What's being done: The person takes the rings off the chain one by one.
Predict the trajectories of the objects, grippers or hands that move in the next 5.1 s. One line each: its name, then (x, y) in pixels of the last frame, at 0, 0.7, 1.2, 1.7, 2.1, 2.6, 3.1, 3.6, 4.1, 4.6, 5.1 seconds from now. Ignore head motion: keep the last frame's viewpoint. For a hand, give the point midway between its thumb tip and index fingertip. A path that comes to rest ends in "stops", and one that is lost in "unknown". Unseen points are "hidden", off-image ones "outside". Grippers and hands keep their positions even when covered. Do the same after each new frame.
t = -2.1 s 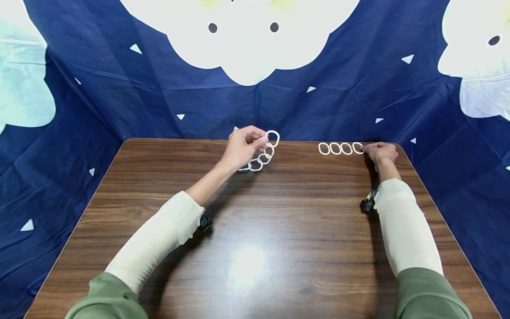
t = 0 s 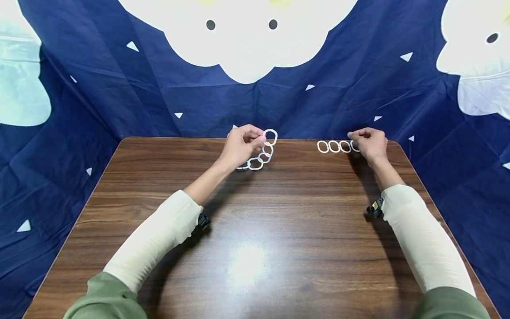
right hand: (345, 134) (314, 136) (294, 141) (277, 143) (270, 141) (269, 136) (270, 134) (270, 135) (269, 135) (271, 137) (274, 144)

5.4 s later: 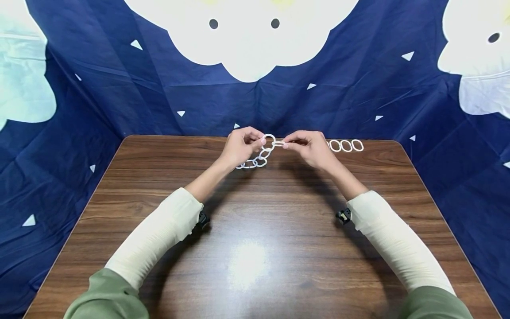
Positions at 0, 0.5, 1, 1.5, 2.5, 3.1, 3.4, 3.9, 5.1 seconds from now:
white plastic ring: (279, 144) (280, 144) (280, 145) (290, 150) (328, 161) (346, 163) (352, 163) (359, 162) (363, 158)
right hand: (276, 144) (278, 145) (280, 146) (289, 150) (325, 156) (344, 158) (350, 158) (357, 158) (361, 155)

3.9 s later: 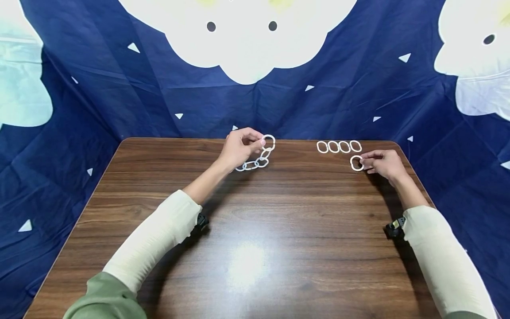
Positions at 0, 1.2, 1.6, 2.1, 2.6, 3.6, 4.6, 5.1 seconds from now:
right hand: (355, 159) (359, 156) (361, 155) (361, 148) (350, 138) (309, 133) (276, 132) (262, 139)

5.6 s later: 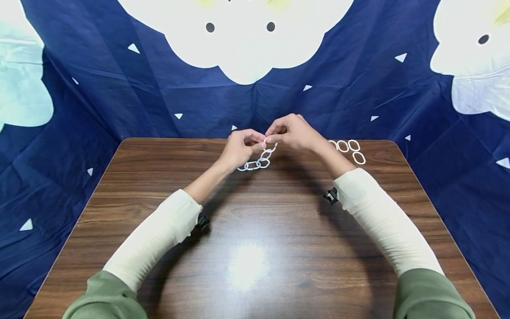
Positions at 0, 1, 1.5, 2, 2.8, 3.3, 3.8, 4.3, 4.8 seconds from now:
white plastic ring: (270, 143) (272, 144) (274, 145) (275, 145) (284, 149) (296, 154) (310, 165) (321, 166) (337, 165)
left hand: (259, 142) (260, 154) (258, 150) (259, 150) (258, 147) (259, 145) stops
right hand: (260, 139) (264, 137) (272, 141) (276, 143) (283, 146) (296, 153) (308, 161) (321, 166) (334, 169)

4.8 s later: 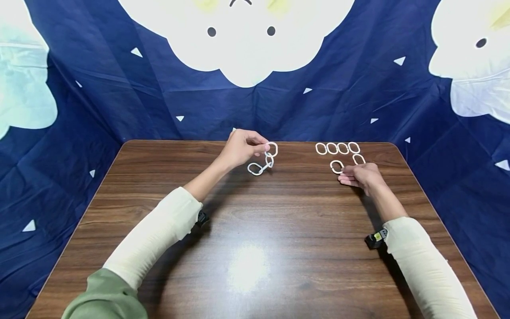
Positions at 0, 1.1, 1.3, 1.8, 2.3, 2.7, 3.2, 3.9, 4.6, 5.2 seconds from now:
white plastic ring: (337, 167) (346, 160) stops
right hand: (334, 171) (346, 165) (347, 165) (342, 157) (327, 150) (312, 150) (295, 148) (273, 147) stops

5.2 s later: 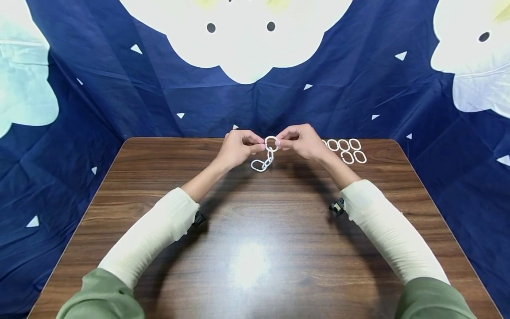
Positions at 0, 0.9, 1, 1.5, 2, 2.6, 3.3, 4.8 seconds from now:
white plastic ring: (272, 144) (272, 142) (272, 143) (272, 142) (274, 144) (278, 149) (278, 151) (304, 165)
left hand: (258, 144) (265, 157) (265, 157) (262, 154) (258, 147) (257, 146) (256, 147) (261, 142)
right hand: (270, 142) (270, 142) (269, 142) (270, 141) (272, 141) (276, 145) (275, 147) (302, 163)

